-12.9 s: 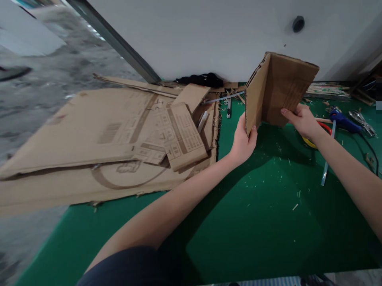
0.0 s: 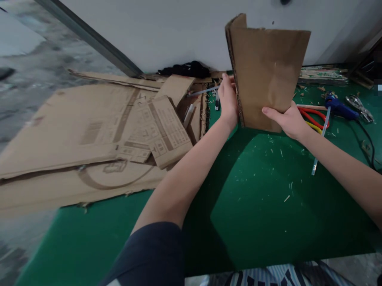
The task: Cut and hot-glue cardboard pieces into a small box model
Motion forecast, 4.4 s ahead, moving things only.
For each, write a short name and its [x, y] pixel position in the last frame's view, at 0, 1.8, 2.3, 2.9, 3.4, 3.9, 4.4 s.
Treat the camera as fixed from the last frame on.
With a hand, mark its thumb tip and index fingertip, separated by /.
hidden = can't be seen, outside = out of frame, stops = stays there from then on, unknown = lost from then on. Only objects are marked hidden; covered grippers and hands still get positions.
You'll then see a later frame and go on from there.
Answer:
L-shaped cardboard assembly: [263, 78] [230, 120] [239, 132] [245, 123] stops
blue hot glue gun: [339, 108] hidden [359, 82] [276, 137] [263, 141] [269, 138] [265, 139]
left hand: [216, 67]/[237, 76] [222, 85]/[219, 82] [219, 125]/[215, 123] [231, 107]/[230, 106] [236, 115]/[234, 110] stops

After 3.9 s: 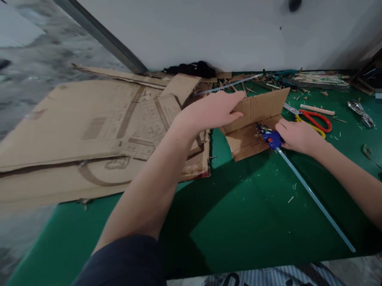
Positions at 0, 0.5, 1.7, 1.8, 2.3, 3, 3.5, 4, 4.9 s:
blue hot glue gun: [273, 139] [269, 141] [239, 151] [243, 150] [260, 143] [282, 133] [287, 135] [287, 134] [292, 130]
right hand: [280, 139]/[279, 133] [276, 142]/[275, 135] [245, 151]/[245, 140] [246, 150]/[247, 139] [264, 143]/[262, 137] [288, 134]/[288, 128] [291, 135]/[292, 130] [291, 135]/[292, 130] [297, 131]/[297, 126]

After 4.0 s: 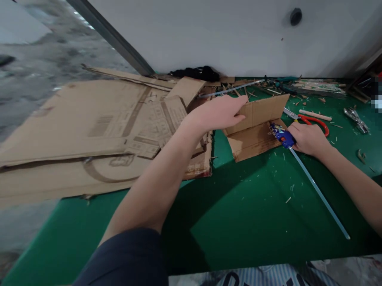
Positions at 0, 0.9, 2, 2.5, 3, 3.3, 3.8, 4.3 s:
blue hot glue gun: [285, 138] [291, 134] [293, 134] [284, 138] [276, 140] [275, 141] [288, 135] [291, 135]
right hand: [289, 139]/[290, 135] [295, 135]/[295, 131] [298, 134]/[298, 130] [286, 138]/[289, 133] [281, 141]/[283, 137] [280, 142]/[281, 137] [293, 136]/[295, 133] [296, 135]/[296, 132]

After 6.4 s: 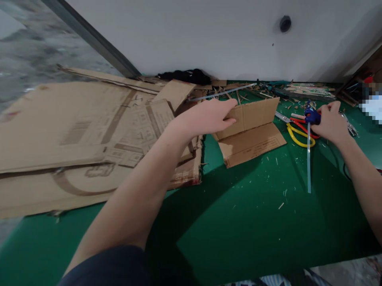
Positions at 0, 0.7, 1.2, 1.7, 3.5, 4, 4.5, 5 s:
L-shaped cardboard assembly: [247, 130] [250, 130] [248, 132] [240, 68] [260, 93] stops
blue hot glue gun: [313, 117] [332, 119] [338, 125] stops
printed rectangular cardboard strip: [160, 116] [160, 116] [160, 116] [160, 116] [171, 129] [182, 146] [199, 171] [246, 150]
left hand: [235, 121]/[231, 118] [235, 120]/[231, 118] [234, 120]/[231, 117] [222, 97]/[215, 94] [182, 135]/[157, 114] unknown
right hand: [310, 123]/[318, 114] [333, 123]/[339, 114] unknown

